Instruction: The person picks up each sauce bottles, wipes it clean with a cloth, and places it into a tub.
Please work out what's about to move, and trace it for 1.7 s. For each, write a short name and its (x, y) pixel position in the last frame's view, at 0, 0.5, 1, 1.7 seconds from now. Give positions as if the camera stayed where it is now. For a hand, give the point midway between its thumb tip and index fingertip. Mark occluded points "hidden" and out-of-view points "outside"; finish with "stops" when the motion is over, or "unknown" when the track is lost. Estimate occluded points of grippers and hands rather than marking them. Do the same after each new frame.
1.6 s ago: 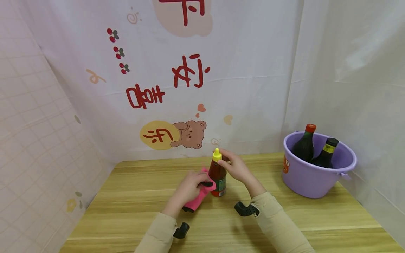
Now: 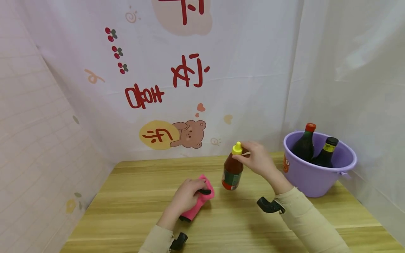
red sauce bottle with yellow cap: (233, 169) (280, 136) (319, 126) (313, 153)
pink cloth with black trim: (199, 200) (199, 198) (188, 196) (174, 199)
left hand: (203, 193) (205, 192) (194, 190) (180, 194)
right hand: (235, 154) (292, 118) (339, 106) (321, 141)

